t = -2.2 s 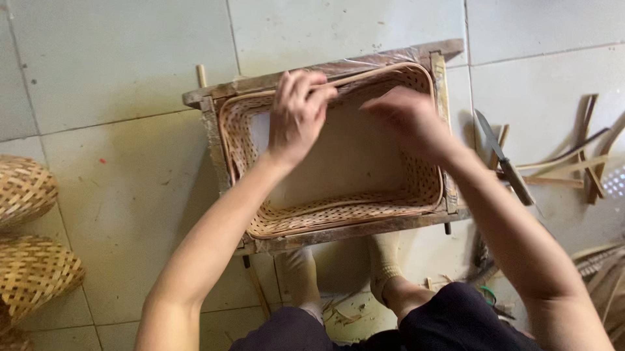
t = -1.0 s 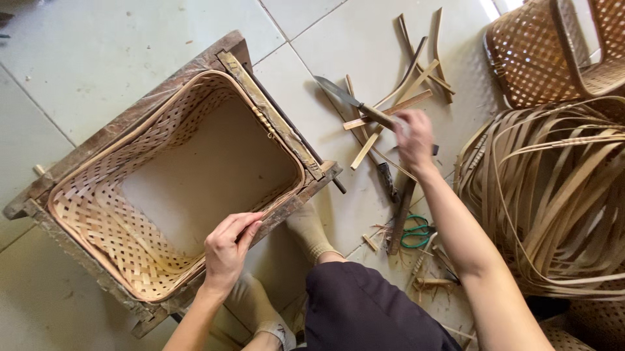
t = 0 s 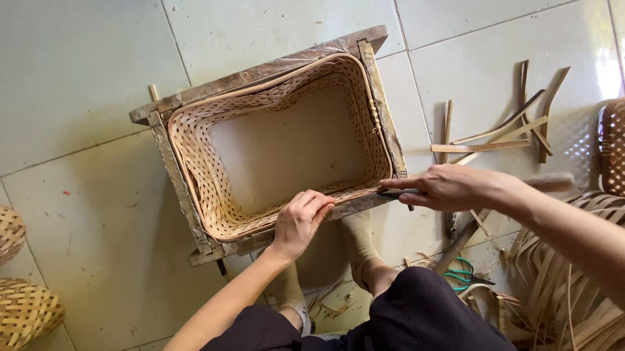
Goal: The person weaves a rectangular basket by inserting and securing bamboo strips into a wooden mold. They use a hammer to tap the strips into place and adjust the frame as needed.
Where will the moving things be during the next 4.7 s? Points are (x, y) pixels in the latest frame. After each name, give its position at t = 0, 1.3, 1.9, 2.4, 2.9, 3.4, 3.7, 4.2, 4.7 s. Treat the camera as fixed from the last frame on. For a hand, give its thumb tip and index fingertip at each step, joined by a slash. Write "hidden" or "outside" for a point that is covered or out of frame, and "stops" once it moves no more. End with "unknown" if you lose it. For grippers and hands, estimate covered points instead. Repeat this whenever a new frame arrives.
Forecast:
wooden-handled knife: (474, 189) (457, 196) (459, 224) (471, 208) (424, 156) (417, 141) (422, 135) (427, 55) (418, 91)
left hand: (332, 206)/(329, 201) (331, 205)/(327, 200) (332, 204)/(328, 199) (332, 203)/(328, 198) (344, 166)/(339, 141) (365, 121)/(353, 78) (366, 122)/(354, 77) (269, 76)/(237, 18) (278, 68)/(247, 40)
right hand: (395, 201)/(371, 178) (423, 186)/(425, 176) (413, 174)/(411, 190) (417, 170)/(418, 184) (380, 105)/(389, 117) (372, 94)/(378, 106) (376, 92)/(377, 107) (417, 5)/(415, 10) outside

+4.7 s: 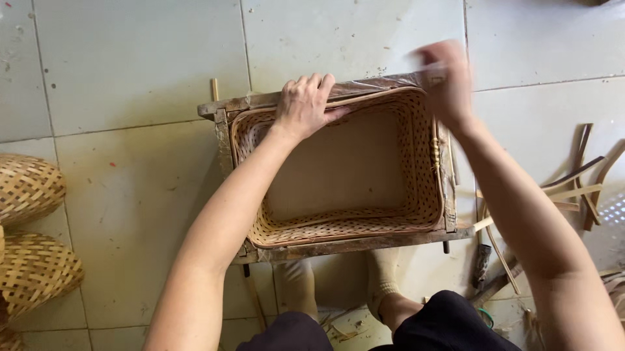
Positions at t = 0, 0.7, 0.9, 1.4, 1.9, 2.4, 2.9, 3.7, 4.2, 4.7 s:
bamboo rim hoop: hidden hidden hidden hidden hidden hidden outside (434, 194) (406, 171) (393, 172)
left hand: (349, 114)/(326, 84) (330, 116)/(322, 89) (341, 126)/(318, 96) (314, 97)/(318, 92) (339, 277)/(346, 245) (464, 311)/(482, 291) (484, 302)/(495, 291) (320, 268)/(322, 256) (322, 276)/(310, 255) (326, 278)/(305, 253)
right hand: (427, 65)/(419, 58) (341, 104)/(334, 101) (337, 114)/(341, 107) (362, 111)/(352, 85) (357, 279)/(350, 252) (610, 291)/outside outside (403, 281)/(366, 262) (358, 271)/(338, 260) (362, 263)/(341, 252)

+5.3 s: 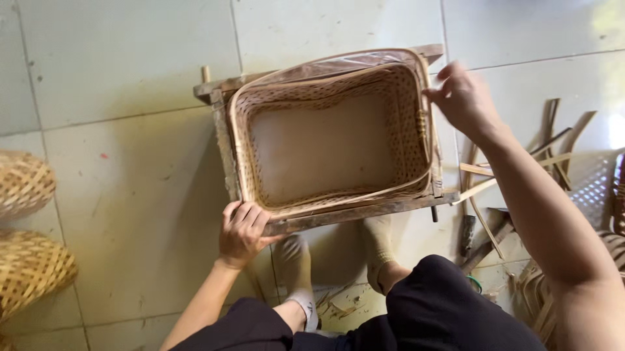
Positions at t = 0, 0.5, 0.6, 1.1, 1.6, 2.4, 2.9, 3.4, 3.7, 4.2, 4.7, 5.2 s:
left hand: (286, 233)/(266, 214) (286, 232)/(265, 212) (286, 233)/(264, 212) (284, 230)/(263, 210) (286, 230)/(263, 211) (287, 228)/(265, 208) (286, 227)/(263, 210) (226, 127)/(210, 126) (229, 126)/(210, 128) (311, 104)/(325, 67) (323, 92)/(325, 87) (326, 104)/(324, 103)
right hand: (428, 88)/(440, 82) (412, 78)/(412, 83) (419, 89)/(416, 92) (412, 200)/(404, 160) (415, 202)/(405, 180) (241, 128)/(241, 128) (308, 79)/(309, 78) (306, 104)/(306, 99) (308, 105)/(306, 100) (316, 100)/(312, 88) (410, 129)/(424, 113) (422, 120)/(419, 114)

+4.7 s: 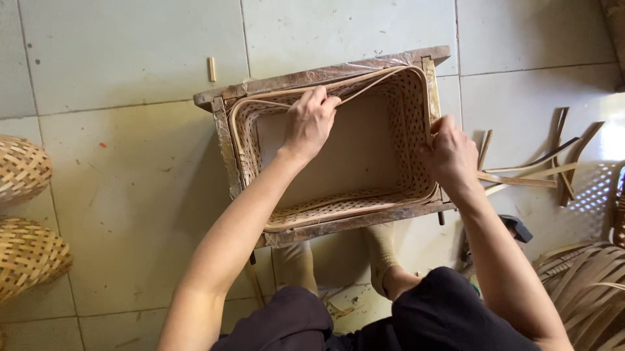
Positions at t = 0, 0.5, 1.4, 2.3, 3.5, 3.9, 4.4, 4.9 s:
bamboo rim hoop: (333, 152) (327, 151) (325, 156) (323, 162) (318, 160) (311, 152) (310, 151) (318, 147)
left hand: (333, 105)/(335, 99) (336, 118)/(333, 117) (345, 113)/(320, 63) (338, 109)/(315, 72) (337, 102)/(314, 77) (344, 206)/(344, 196) (338, 203)/(339, 199) (352, 229)/(335, 194)
right hand: (423, 143)/(438, 126) (435, 133)/(432, 126) (324, 228)/(330, 218) (313, 227)/(322, 217) (308, 225)/(313, 217) (420, 182)/(412, 182) (409, 193)/(408, 188) (327, 177)/(325, 170)

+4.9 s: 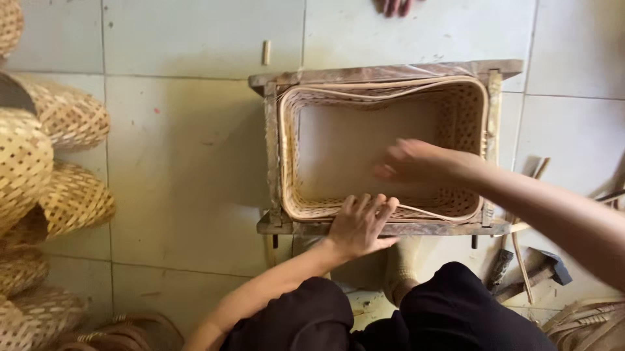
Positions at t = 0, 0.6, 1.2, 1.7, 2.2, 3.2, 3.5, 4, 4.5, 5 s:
rectangular wooden mold: (383, 151) (383, 151) (383, 151) (383, 151) (371, 159) (356, 99) (355, 89) (340, 145) stops
rectangular woven bamboo basket: (383, 151) (383, 151) (383, 151) (383, 151) (371, 159) (357, 99) (356, 89) (342, 145) stops
wooden-handled knife: (484, 144) (484, 144) (484, 144) (484, 144) (484, 144) (484, 144) (484, 144) (484, 144) (489, 151) (489, 248)
bamboo rim hoop: (383, 151) (390, 155) (390, 161) (389, 165) (371, 159) (375, 105) (382, 98) (384, 146) (358, 149) (361, 150)
left hand: (400, 241)/(393, 202) (399, 232)/(398, 204) (393, 231)/(401, 206) (393, 250)/(395, 214) (391, 241)/(385, 205) (338, 192)/(366, 156) (346, 182)/(366, 153) (404, 214)/(392, 203) (452, 154)/(426, 143) (468, 168)/(450, 146)
right hand: (381, 182)/(379, 175) (287, 151)/(291, 156) (289, 156)/(295, 161) (284, 154)/(287, 159) (300, 156)/(300, 151) (420, 236)/(421, 215) (481, 239)/(486, 224) (512, 267)/(516, 265) (498, 153)/(516, 137) (491, 225)/(494, 214)

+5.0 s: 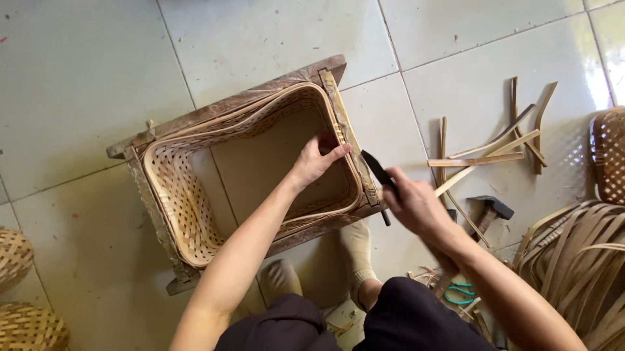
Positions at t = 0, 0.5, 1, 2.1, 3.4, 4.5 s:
rectangular wooden mold: (252, 175) (252, 175) (252, 175) (203, 143) (275, 202) (276, 200)
rectangular woven bamboo basket: (252, 175) (252, 175) (252, 175) (203, 144) (274, 202) (275, 201)
wooden-handled knife: (407, 207) (399, 218) (413, 202) (425, 236) stops
bamboo rim hoop: (252, 175) (249, 179) (252, 180) (214, 151) (237, 232) (247, 217)
straight flat bamboo strip: (476, 161) (476, 161) (476, 161) (476, 161) (352, 146) (313, 155)
left hand: (348, 149)/(337, 135) (346, 150)/(336, 139) (344, 154)/(336, 143) (286, 232)/(299, 205) (345, 210)/(300, 196) (316, 183)/(322, 183)
right hand: (388, 189)/(389, 178) (369, 183)/(374, 182) (375, 174)/(373, 181) (488, 236)/(497, 228) (164, 101)/(181, 114) (211, 140)/(209, 131)

